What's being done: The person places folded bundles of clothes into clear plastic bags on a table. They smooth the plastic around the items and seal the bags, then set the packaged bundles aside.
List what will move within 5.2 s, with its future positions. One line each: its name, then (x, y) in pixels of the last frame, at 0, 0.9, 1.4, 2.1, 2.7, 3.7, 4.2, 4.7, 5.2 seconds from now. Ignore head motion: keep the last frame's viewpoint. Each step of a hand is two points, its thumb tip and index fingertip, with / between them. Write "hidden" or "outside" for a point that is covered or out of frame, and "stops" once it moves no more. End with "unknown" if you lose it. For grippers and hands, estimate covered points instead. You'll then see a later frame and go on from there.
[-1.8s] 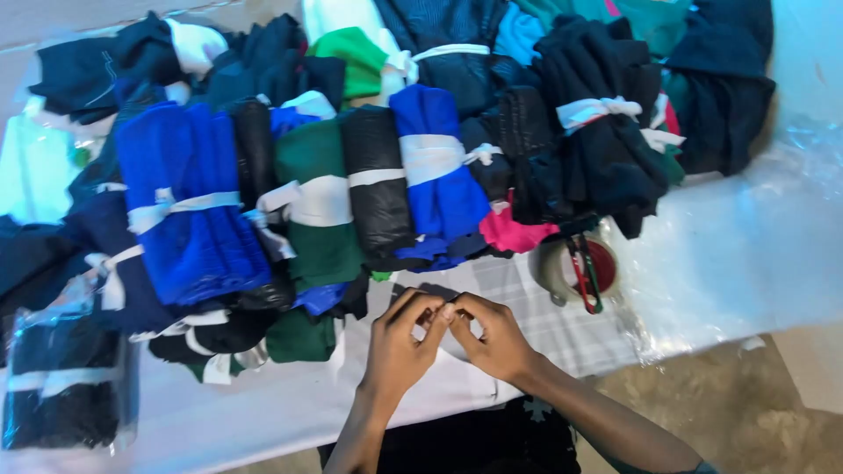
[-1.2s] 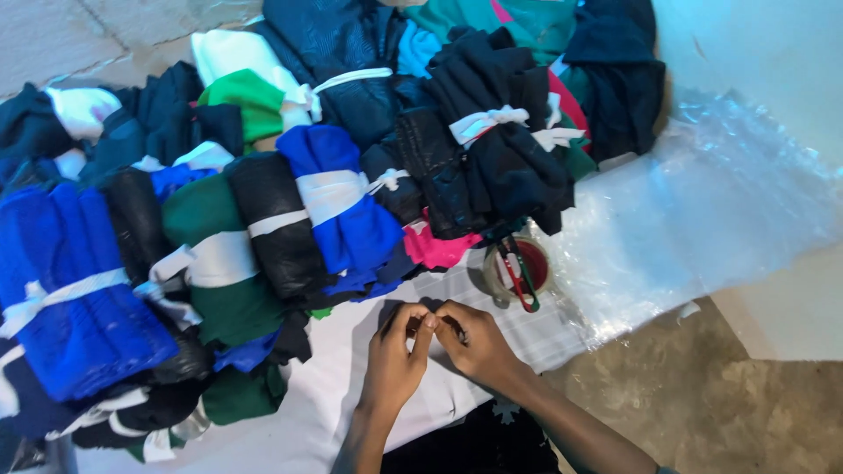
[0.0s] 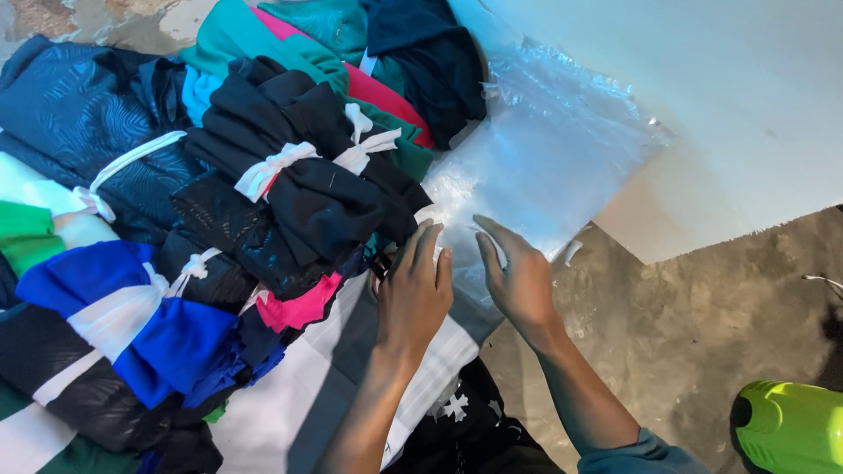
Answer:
clear plastic bag: (540, 165) (511, 178) (439, 273) (395, 318) (399, 352) (376, 290) (352, 285) (307, 383) (139, 428)
left hand: (445, 252)/(441, 225) (382, 312)/(358, 285) (267, 407)/(254, 379) (240, 443)/(212, 437) outside outside outside/(223, 452) (237, 461)/(218, 460) (225, 470)/outside
right hand: (476, 235)/(474, 216) (447, 317)/(436, 301) (327, 418)/(305, 397) outside/(247, 462) outside (323, 377)/(328, 336) (312, 358)/(300, 341) (308, 378)/(302, 352) (318, 405)/(297, 359)

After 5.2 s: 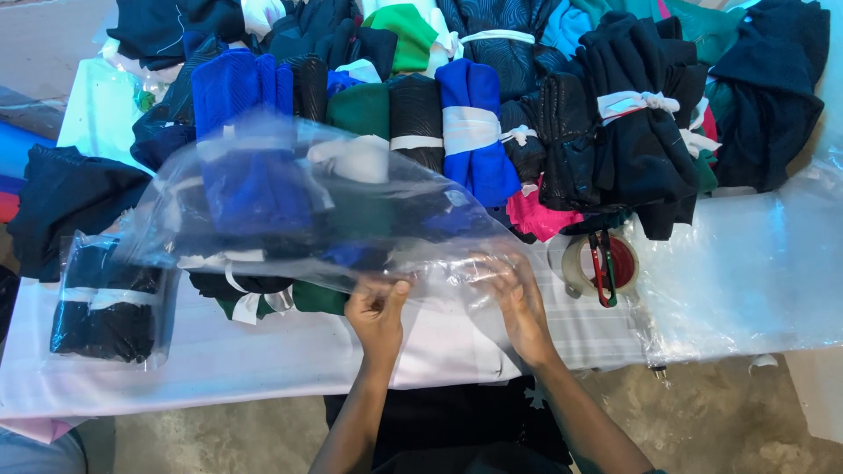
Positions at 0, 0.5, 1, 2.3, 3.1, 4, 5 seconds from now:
clear plastic bag: (329, 217) (398, 239) (414, 244) (386, 314) (406, 312) (408, 320) (408, 320)
blue cloth roll with wide white band: (474, 134) (474, 134) (474, 134) (474, 134) (474, 134) (475, 140) (524, 262)
left hand: (406, 281)/(400, 298) (461, 324)/(444, 332) (382, 319)/(475, 303) (463, 291)/(461, 262) (484, 288)/(470, 261) (472, 230)/(460, 196) (465, 256)/(479, 278)
right hand: (519, 289)/(503, 250) (525, 256)/(525, 241) (531, 251)/(533, 243) (498, 260)/(482, 276) (518, 261)/(513, 260) (491, 226)/(513, 176) (499, 269)/(518, 242)

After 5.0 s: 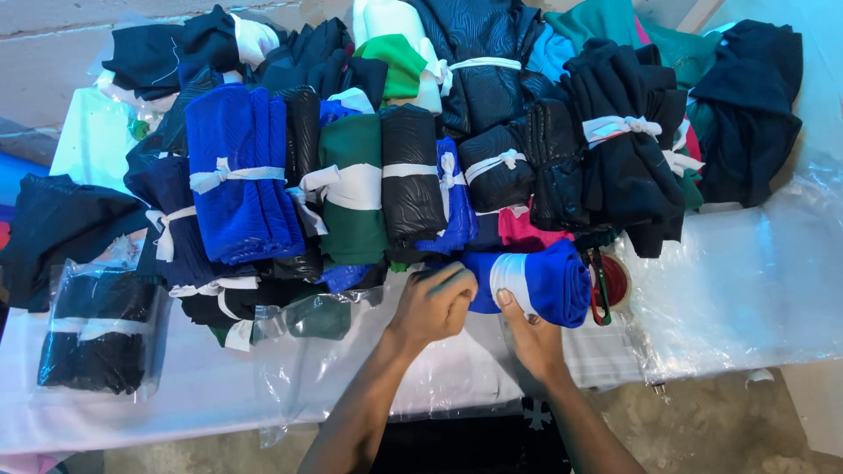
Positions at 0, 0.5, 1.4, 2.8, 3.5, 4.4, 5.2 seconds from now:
clear plastic bag: (395, 355) (400, 353) (406, 347) (407, 349) (414, 351) (418, 363) (419, 359)
blue cloth roll with wide white band: (519, 283) (502, 291) (545, 292) (573, 281) (519, 294) (464, 313) (422, 301)
left hand: (460, 279)/(474, 301) (473, 284)/(458, 294) (465, 313)/(469, 283) (486, 322)/(471, 275) (485, 318)/(473, 273) (490, 325)/(481, 282) (451, 313)/(447, 284)
right hand: (494, 291)/(512, 262) (478, 288)/(496, 265) (528, 295)/(549, 263) (569, 282)/(576, 261) (513, 314)/(530, 268) (503, 335)/(501, 306) (497, 312)/(477, 291)

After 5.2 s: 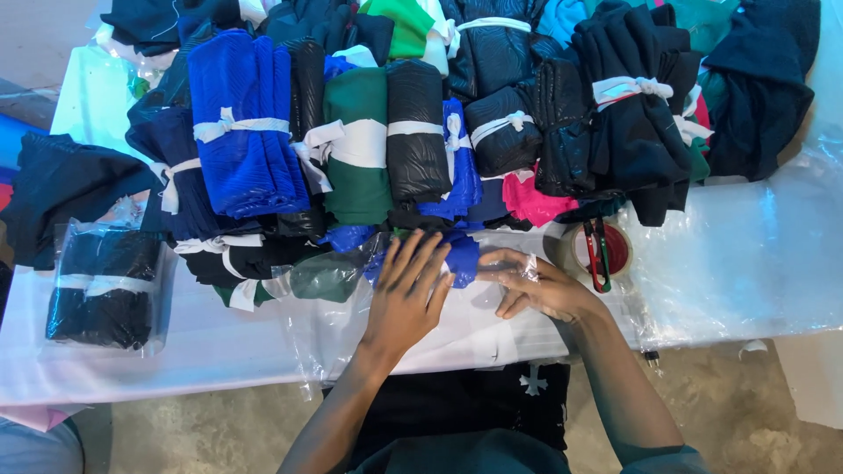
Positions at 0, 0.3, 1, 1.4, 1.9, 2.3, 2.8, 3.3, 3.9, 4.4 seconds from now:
clear plastic bag: (421, 313) (422, 311) (435, 308) (440, 306) (447, 304) (448, 304) stops
blue cloth roll with wide white band: (424, 266) (425, 269) (448, 277) (440, 280) (427, 288) (426, 293) (415, 292) (401, 296) (396, 296) (391, 298)
left hand: (453, 275)/(450, 246) (466, 277)/(458, 245) (458, 281)/(446, 238) (467, 287)/(463, 242) (477, 290)/(475, 245) (446, 271)/(452, 241) (450, 279)/(456, 243) (434, 279)/(435, 245) (451, 286)/(448, 252) (430, 276)/(427, 245)
right hand: (499, 277)/(479, 258) (500, 286)/(477, 264) (499, 251)/(488, 247) (489, 256)/(478, 235) (482, 295)/(458, 261) (471, 282)/(452, 242) (468, 276)/(444, 258) (470, 267)/(447, 253) (436, 300)/(409, 271) (433, 301)/(418, 301)

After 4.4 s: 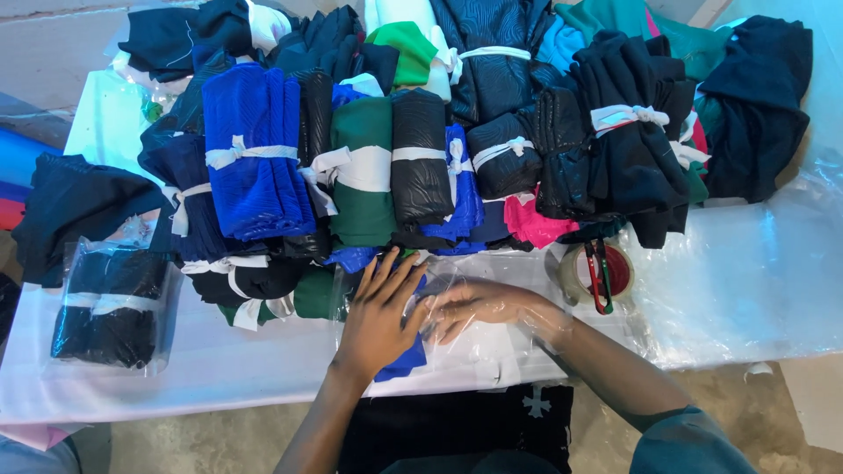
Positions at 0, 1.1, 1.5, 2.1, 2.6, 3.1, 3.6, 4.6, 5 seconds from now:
left hand: (431, 297)/(428, 267) (444, 295)/(439, 263) (448, 298)/(433, 260) (426, 313)/(437, 267) (429, 305)/(410, 254) (421, 301)/(406, 256) (465, 309)/(481, 273) (456, 301)/(466, 276) (453, 289)/(459, 269)
right hand: (434, 321)/(419, 322) (448, 326)/(430, 325) (444, 313)/(413, 278) (469, 285)/(446, 261) (483, 281)/(466, 244) (493, 276)/(480, 241) (499, 274)/(480, 244) (536, 278)/(550, 254) (493, 302)/(493, 290)

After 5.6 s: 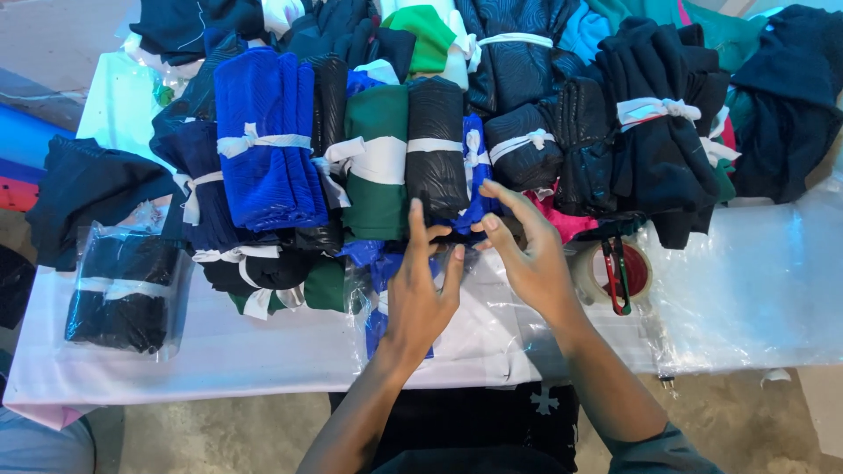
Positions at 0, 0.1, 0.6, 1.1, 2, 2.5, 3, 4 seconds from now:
shiny black cloth roll with white tie: (436, 150) (436, 149) (444, 156) (446, 179) (525, 243) (564, 260) (624, 273) (630, 266)
left hand: (458, 251)/(415, 202) (458, 244)/(419, 193) (457, 251)/(455, 207) (463, 260)/(469, 247) (501, 310)/(470, 262) (535, 325)/(507, 277) (508, 300)/(505, 288) (544, 316)/(485, 287)
right hand: (488, 218)/(484, 183) (479, 213)/(477, 178) (477, 209)/(475, 190) (455, 209)/(465, 187) (496, 280)/(508, 255) (539, 286)/(564, 248) (576, 292)/(620, 259) (586, 279)/(611, 253)

